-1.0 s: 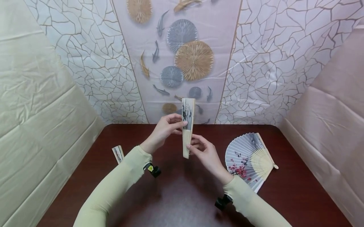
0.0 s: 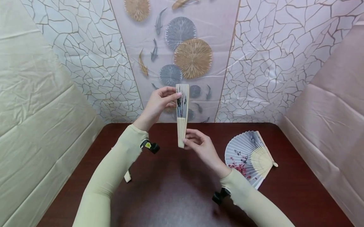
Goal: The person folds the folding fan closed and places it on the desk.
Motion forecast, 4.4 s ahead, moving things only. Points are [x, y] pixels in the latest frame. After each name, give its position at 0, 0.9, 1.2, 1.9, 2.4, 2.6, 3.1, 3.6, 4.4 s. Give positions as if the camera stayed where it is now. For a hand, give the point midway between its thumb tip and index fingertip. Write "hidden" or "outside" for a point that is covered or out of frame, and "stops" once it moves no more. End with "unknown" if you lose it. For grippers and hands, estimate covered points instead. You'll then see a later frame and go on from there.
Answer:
folded bamboo fan with dark ink pattern: [182, 115] [180, 119] [178, 131] [180, 143] [179, 146] stops
left hand: [184, 93] [181, 102] [179, 115] [180, 130] [180, 133] [180, 133] [180, 135] [181, 131] [209, 142]
right hand: [187, 135] [187, 132] [185, 141] [186, 151] [185, 154] [185, 154] [185, 155] [194, 151] [252, 136]

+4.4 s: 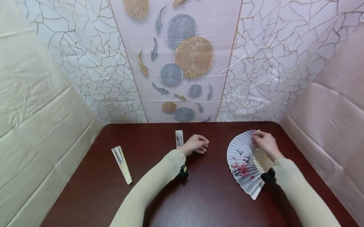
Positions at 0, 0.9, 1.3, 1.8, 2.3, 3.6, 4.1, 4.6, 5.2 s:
folding fan with red blossom pattern: [251, 160] [251, 160] [252, 160] [251, 158] [250, 156] [250, 135] [251, 116] [245, 102] [232, 94]
left hand: [211, 142] [227, 160] [231, 165] [231, 164] [231, 162] [232, 154] [224, 137] [209, 123] [186, 109]
right hand: [254, 135] [270, 150] [268, 151] [268, 148] [270, 147] [278, 137] unknown

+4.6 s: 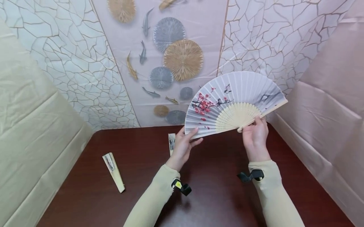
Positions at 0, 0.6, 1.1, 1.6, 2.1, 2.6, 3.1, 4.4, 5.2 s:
folding fan with red blossom pattern: [234, 103] [221, 95] [209, 94] [207, 93] [203, 95] [202, 95] [203, 96] [196, 107] [190, 110]
left hand: [200, 125] [177, 112] [163, 110] [163, 113] [172, 114] [171, 112] [174, 113] [172, 116] [169, 118]
right hand: [259, 110] [244, 114] [233, 114] [232, 112] [228, 113] [226, 114] [226, 114] [216, 118] [209, 121]

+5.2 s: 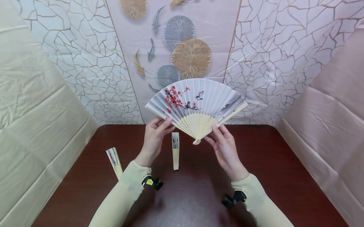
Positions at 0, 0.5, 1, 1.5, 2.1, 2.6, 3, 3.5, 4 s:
folding fan with red blossom pattern: [197, 110] [195, 116] [197, 117] [198, 119] [198, 122] [198, 125] [200, 127] stops
left hand: [175, 117] [175, 119] [178, 119] [181, 119] [183, 122] [185, 124] [187, 125] [188, 126] [191, 126]
right hand: [214, 122] [212, 126] [213, 128] [213, 129] [212, 132] [211, 135] stops

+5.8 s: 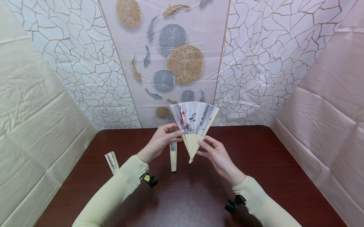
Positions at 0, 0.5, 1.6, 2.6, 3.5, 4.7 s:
folding fan with red blossom pattern: [193, 131] [191, 132] [192, 134] [191, 137] [188, 138] [188, 139]
right hand: [201, 138] [198, 139] [196, 141] [194, 144] [189, 150] [189, 152]

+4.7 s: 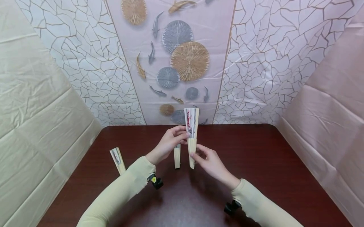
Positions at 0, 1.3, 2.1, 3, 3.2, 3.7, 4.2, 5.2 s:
folding fan with red blossom pattern: [192, 137] [191, 137] [198, 144] [225, 125] [232, 124] [241, 130] [245, 139] [241, 151]
left hand: [193, 131] [193, 132] [200, 140] [214, 138] [218, 136] [226, 137] [231, 145] [229, 153]
right hand: [193, 149] [193, 146] [205, 133] [239, 117] [247, 117] [266, 120] [271, 129] [266, 144]

